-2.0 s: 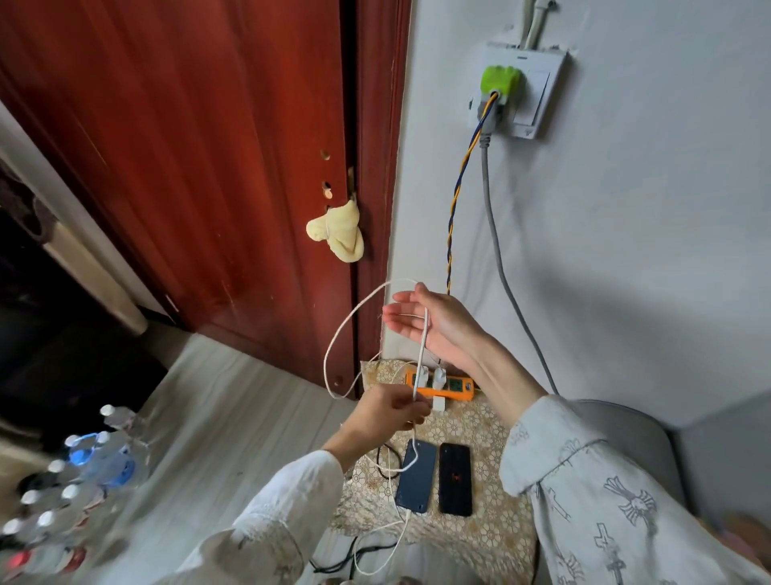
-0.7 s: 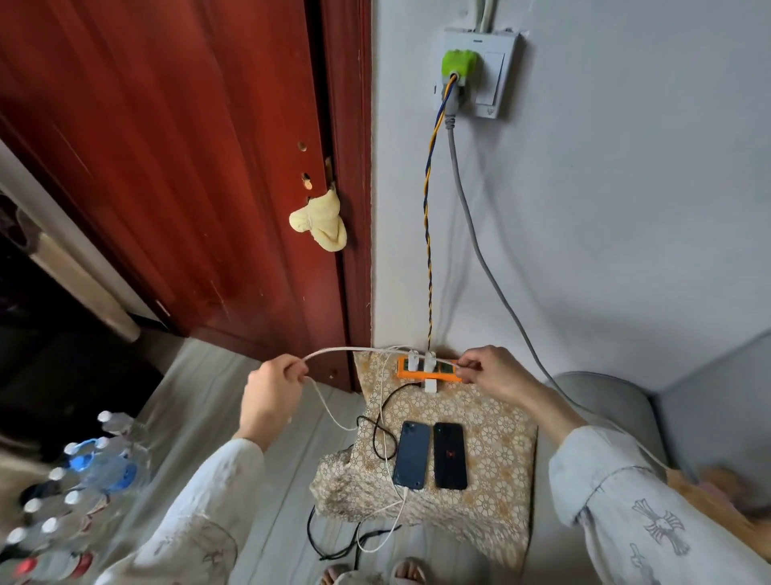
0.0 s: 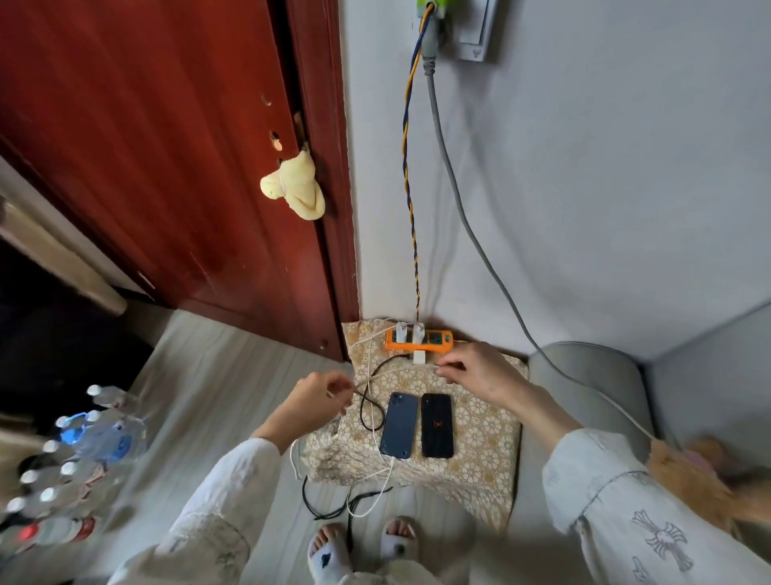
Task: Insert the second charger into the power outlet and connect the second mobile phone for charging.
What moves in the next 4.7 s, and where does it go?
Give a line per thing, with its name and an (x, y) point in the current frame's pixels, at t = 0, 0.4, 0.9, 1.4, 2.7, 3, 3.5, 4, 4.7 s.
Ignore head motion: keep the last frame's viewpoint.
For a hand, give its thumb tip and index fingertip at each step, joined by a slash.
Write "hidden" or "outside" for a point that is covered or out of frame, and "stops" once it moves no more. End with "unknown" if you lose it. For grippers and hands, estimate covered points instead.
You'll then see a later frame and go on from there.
white charging cable: (359, 386) (374, 437) (369, 454) (368, 464) (345, 457) (352, 464) (360, 461) (360, 477) (359, 479)
black phone with red spider emblem: (437, 426) (437, 426) (435, 420) (427, 403) (383, 396) (396, 383) (393, 381) stops
left hand: (353, 387)/(357, 387) (382, 404)/(385, 409) (373, 423)/(382, 415) (378, 413)/(385, 411) (365, 405)/(357, 420) (363, 403)/(376, 412) (372, 407)/(371, 416) (373, 407)/(382, 408) (371, 417)/(381, 425)
right hand: (436, 373)/(432, 370) (422, 392)/(414, 365) (418, 423)/(448, 401) (431, 397)/(429, 401) (395, 403)/(398, 412) (405, 392)/(407, 389) (404, 386)/(402, 385) (405, 385)/(402, 383) (399, 390)/(399, 388)

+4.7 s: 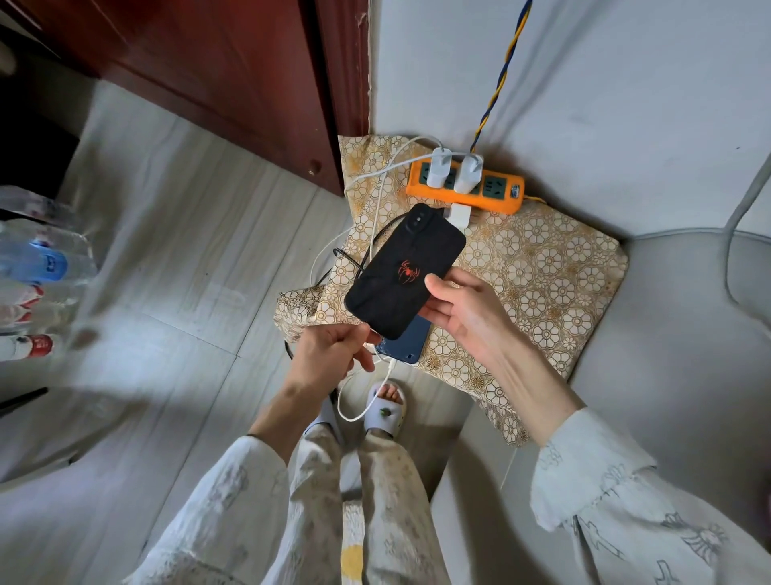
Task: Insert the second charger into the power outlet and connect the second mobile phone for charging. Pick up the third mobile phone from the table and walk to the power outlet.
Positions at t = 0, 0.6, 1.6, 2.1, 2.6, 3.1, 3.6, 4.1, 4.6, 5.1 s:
white charging cable: (343, 368) (371, 409) (328, 412) (372, 431) stops
black phone with red spider emblem: (405, 270) (472, 319) (439, 313) stops
left hand: (364, 323)/(380, 340) (372, 407)/(367, 405) (330, 404)/(332, 396) (271, 407)/(286, 405) outside unknown
right hand: (422, 280)/(421, 277) (489, 317)/(486, 310) (440, 310)/(467, 301) (347, 347)/(347, 347) outside unknown

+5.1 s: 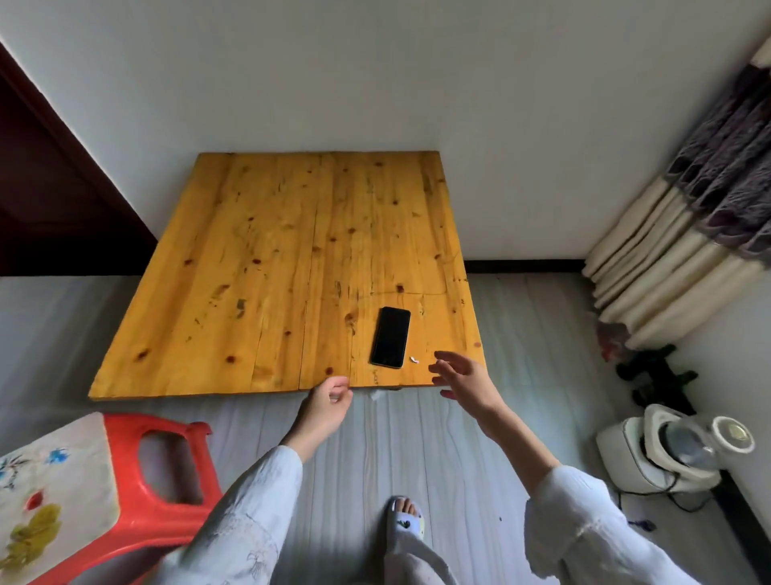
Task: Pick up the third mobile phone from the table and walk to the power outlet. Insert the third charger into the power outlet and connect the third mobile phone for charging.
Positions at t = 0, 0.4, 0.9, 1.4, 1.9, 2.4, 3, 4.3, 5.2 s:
silver iPhone: (389, 337) (389, 337) (400, 343) (523, 383) outside hidden hidden hidden hidden
left hand: (349, 389)/(348, 377) (383, 347)/(365, 330) (392, 342)/(392, 343) (509, 383)/(521, 384) outside unknown
right hand: (437, 359)/(430, 352) (418, 340)/(415, 335) (420, 342)/(413, 349) (600, 409)/(580, 403) unknown

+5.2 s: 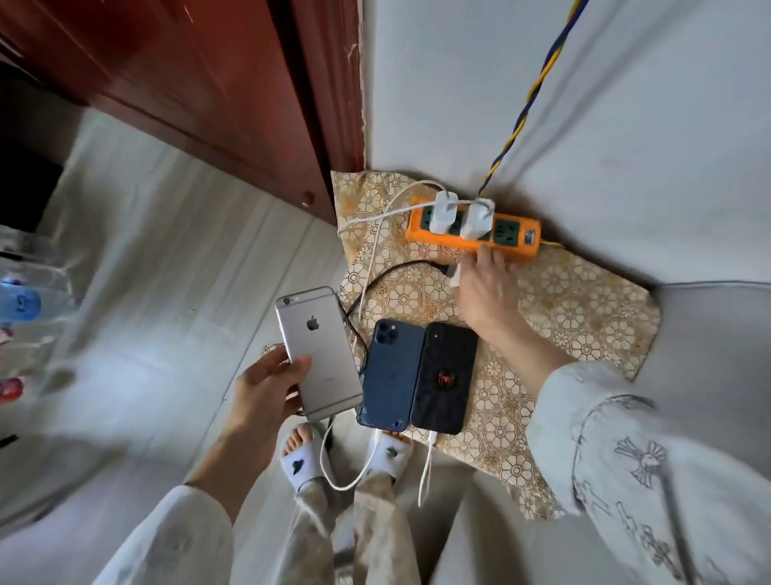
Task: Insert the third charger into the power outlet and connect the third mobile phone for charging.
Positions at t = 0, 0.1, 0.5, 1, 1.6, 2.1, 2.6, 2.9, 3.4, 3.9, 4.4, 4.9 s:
silver iPhone: (319, 353) (312, 360) (327, 354) (331, 344) (359, 336) (326, 310) (290, 293) (291, 291) (271, 329) (242, 344) (220, 348) (262, 377)
white charger plug: (458, 275) (458, 276) (546, 254) (523, 255) (518, 277) (443, 276) (423, 263) (411, 264) (413, 262) (340, 248) (272, 296) (264, 332)
black braided charging cable: (367, 287) (360, 297) (392, 283) (386, 278) (387, 276) (348, 256) (335, 258) (326, 258) (319, 284) (285, 293) (325, 252) (333, 284)
left hand: (308, 360)/(314, 346) (301, 365)/(307, 353) (317, 362)/(323, 350) (324, 352)/(330, 342) (352, 340)/(354, 331) (326, 322)/(330, 314) (292, 306)/(295, 302) (290, 302)/(295, 293) (268, 339)/(276, 321) (243, 357)/(251, 339) (222, 360)/(222, 348) (257, 382)/(271, 367)
right hand: (463, 278)/(469, 256) (459, 283)/(468, 263) (530, 264)/(549, 243) (509, 266)/(530, 245) (495, 288)/(505, 269) (431, 286)/(438, 257) (429, 276)/(429, 252) (404, 261)/(405, 248) (328, 262)/(332, 271) (294, 261)/(290, 267) (316, 273)/(310, 269) (324, 299)/(310, 274)

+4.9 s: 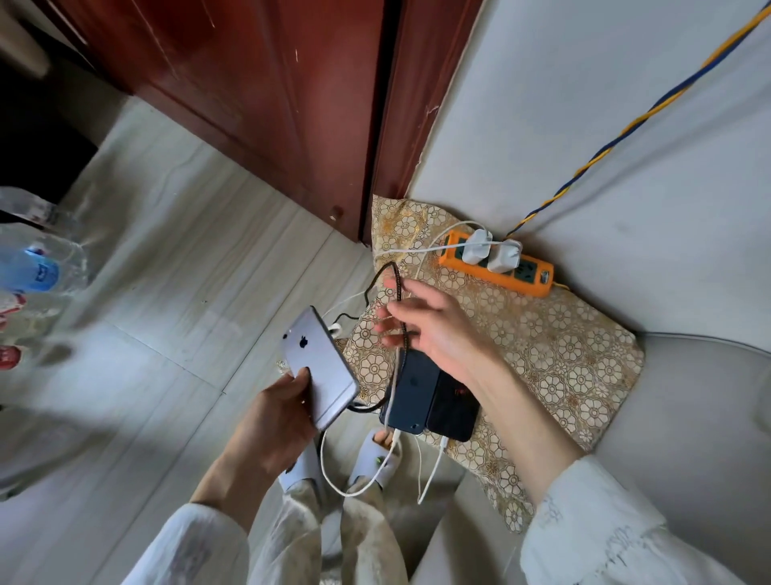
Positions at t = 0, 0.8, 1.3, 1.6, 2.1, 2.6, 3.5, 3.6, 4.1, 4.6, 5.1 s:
silver iPhone: (319, 368) (374, 327) (403, 230) (395, 192) (348, 167) (309, 159) (304, 183) (320, 200) (351, 267) (334, 285) (344, 291)
white charger plug: (334, 328) (368, 346) (407, 366) (402, 366) (367, 349) (344, 348) (426, 338) (439, 331) (499, 329) (489, 328) (549, 268)
black braided charging cable: (399, 296) (511, 238) (548, 245) (523, 275) (482, 269) (428, 278) (502, 273) (494, 276) (503, 300) (474, 306) (509, 306)
left hand: (314, 371)/(328, 360) (359, 325)/(363, 335) (394, 247)/(412, 225) (392, 213)/(407, 188) (343, 180)/(352, 171) (314, 176)/(317, 171) (313, 201)/(312, 185) (329, 216)/(328, 202) (354, 279)/(355, 276) (339, 292)/(340, 288) (348, 297)/(348, 292)
right hand: (388, 307)/(379, 285) (548, 252)/(529, 212) (556, 243)/(533, 221) (500, 238)/(492, 224) (462, 240)/(450, 222) (401, 271)/(397, 259) (561, 294)/(553, 293) (554, 298)/(540, 312) (591, 284)/(574, 316) (495, 322)/(497, 326) (553, 263)/(549, 269)

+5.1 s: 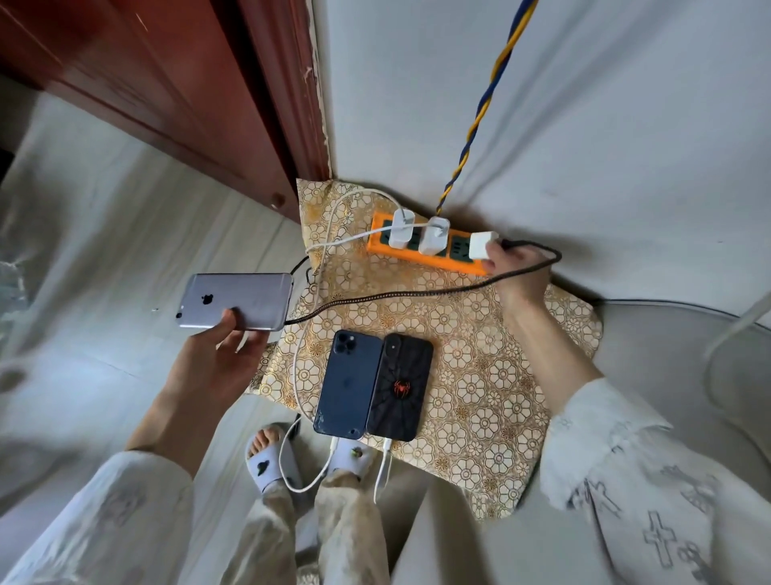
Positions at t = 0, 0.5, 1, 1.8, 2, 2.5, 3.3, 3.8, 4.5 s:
silver iPhone: (235, 302) (234, 314) (235, 303) (203, 322) (195, 327) (183, 289) (227, 286) outside hidden
white charger plug: (483, 245) (469, 245) (460, 244) (460, 251) stops
black braided charging cable: (446, 291) (440, 294) (430, 292) (398, 285) (361, 274) (387, 228) (424, 139) (216, 348) hidden
left hand: (242, 308)/(240, 303) (241, 323)/(237, 317) (244, 310)/(247, 301) (218, 325)/(215, 316) (194, 333)/(193, 335) (164, 305)/(204, 279) (188, 299)/(193, 296) outside unknown
right hand: (485, 240)/(481, 248) (469, 239)/(472, 246) (457, 237)/(461, 243) (312, 338)/(310, 315) (305, 300)/(281, 318) (357, 226)/(334, 233) (382, 163)/(340, 192) (202, 392)/(195, 376) unknown

